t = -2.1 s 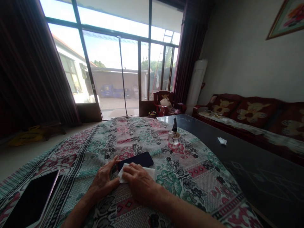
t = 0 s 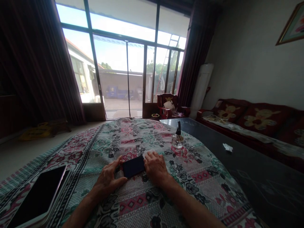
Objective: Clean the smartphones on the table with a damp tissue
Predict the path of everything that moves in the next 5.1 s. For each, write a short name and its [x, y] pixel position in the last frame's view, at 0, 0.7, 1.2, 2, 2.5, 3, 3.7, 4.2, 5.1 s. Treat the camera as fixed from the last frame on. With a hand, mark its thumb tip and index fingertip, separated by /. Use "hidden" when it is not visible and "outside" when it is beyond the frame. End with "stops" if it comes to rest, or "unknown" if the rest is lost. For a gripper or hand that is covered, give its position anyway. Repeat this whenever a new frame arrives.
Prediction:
white tissue: [146, 155] [133, 162] [145, 155] [128, 162] [131, 167] [128, 169] [132, 168] [153, 157] [148, 154]
right hand: [144, 159]/[143, 157] [127, 176]/[125, 169] [138, 164]/[138, 157] [126, 173]/[121, 168] [137, 180]/[127, 175] [133, 184]/[123, 178] [131, 187]/[124, 174] [153, 167]/[149, 158] [144, 164]/[145, 156]

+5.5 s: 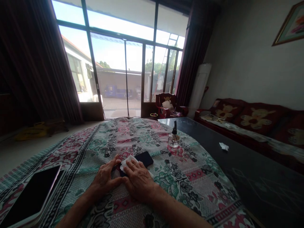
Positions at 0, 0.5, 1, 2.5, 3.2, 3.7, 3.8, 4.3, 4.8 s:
white tissue: [128, 162] [149, 156] [136, 162] [138, 164] [127, 165] [145, 155] [138, 156] [133, 159] [144, 156]
right hand: [123, 178]/[123, 167] [150, 162]/[147, 158] [136, 172]/[132, 167] [139, 172]/[135, 172] [126, 177]/[124, 174] [146, 160]/[142, 158] [139, 167]/[134, 160] [126, 170]/[127, 166] [140, 162]/[140, 157]

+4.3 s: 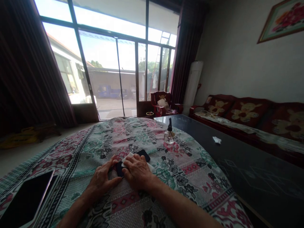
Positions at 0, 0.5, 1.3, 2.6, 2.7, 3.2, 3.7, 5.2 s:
white tissue: [130, 158] [141, 154] [123, 165] [127, 160] [123, 163] [139, 154] [130, 165] [140, 155]
right hand: [123, 170]/[124, 166] [137, 161]/[137, 156] [118, 180]/[116, 177] [120, 174]/[119, 165] [118, 178]/[116, 169] [138, 161]/[135, 157] [129, 178]/[125, 169] [143, 159]/[138, 158]

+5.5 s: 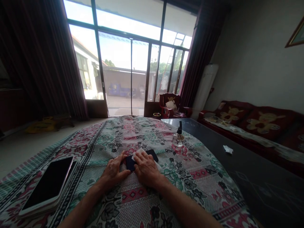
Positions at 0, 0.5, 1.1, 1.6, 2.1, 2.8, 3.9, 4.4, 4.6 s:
white tissue: [139, 153] [139, 155] [151, 155] [147, 160] [136, 162] [137, 159] [141, 155] [157, 152] [158, 152]
left hand: [128, 169]/[126, 151] [127, 169]/[126, 152] [127, 169]/[126, 151] [128, 169]/[128, 152] [128, 169]/[128, 153] [128, 169]/[128, 154] [128, 169]/[126, 151] [130, 166]/[131, 147] [144, 168]/[145, 147]
right hand: [135, 165]/[133, 158] [136, 163]/[134, 159] [154, 161]/[147, 158] [149, 168]/[142, 166] [134, 170]/[132, 170] [135, 168]/[132, 165] [142, 166]/[136, 159] [161, 152]/[155, 152] [163, 152]/[156, 151]

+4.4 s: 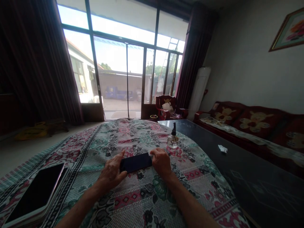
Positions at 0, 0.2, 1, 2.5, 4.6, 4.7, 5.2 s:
dark blue smartphone: [136, 163] [140, 161] [133, 156] [132, 162] [126, 156] [122, 157] [114, 168]
white tissue: [152, 154] [152, 154] [151, 148] [147, 141] [135, 149] [141, 148] [143, 147]
left hand: [124, 170]/[125, 151] [138, 171]/[139, 150] [134, 162]/[134, 144] [136, 156]/[137, 145] [131, 147]/[126, 140] [130, 149]/[122, 141] [123, 156]/[115, 148]
right hand: [155, 154]/[149, 154] [157, 154]/[151, 153] [155, 153]/[148, 148] [150, 146]/[144, 140] [142, 159]/[133, 151] [145, 158]/[137, 148] [149, 156]/[141, 147]

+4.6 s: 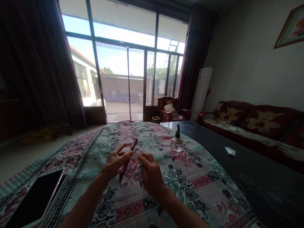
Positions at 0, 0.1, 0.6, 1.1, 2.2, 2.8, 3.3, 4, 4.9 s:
dark blue smartphone: [128, 161] [123, 163] [115, 174] [127, 173] [124, 174] [125, 167] [124, 168] [125, 168] [126, 165]
white tissue: [137, 154] [143, 153] [146, 152] [148, 151] [150, 152] [140, 155] [138, 156] stops
left hand: [133, 152]/[127, 144] [132, 154]/[123, 145] [125, 161]/[116, 153] [115, 171]/[126, 155] [128, 183]/[137, 164] [127, 170]/[134, 154] [128, 169]/[133, 153] [129, 171]/[134, 154] [130, 169]/[132, 153]
right hand: [145, 165]/[135, 156] [148, 163]/[139, 153] [152, 162]/[143, 152] [152, 159]/[144, 150] [154, 158]/[146, 151] [146, 160]/[139, 157] [144, 163]/[137, 158] stops

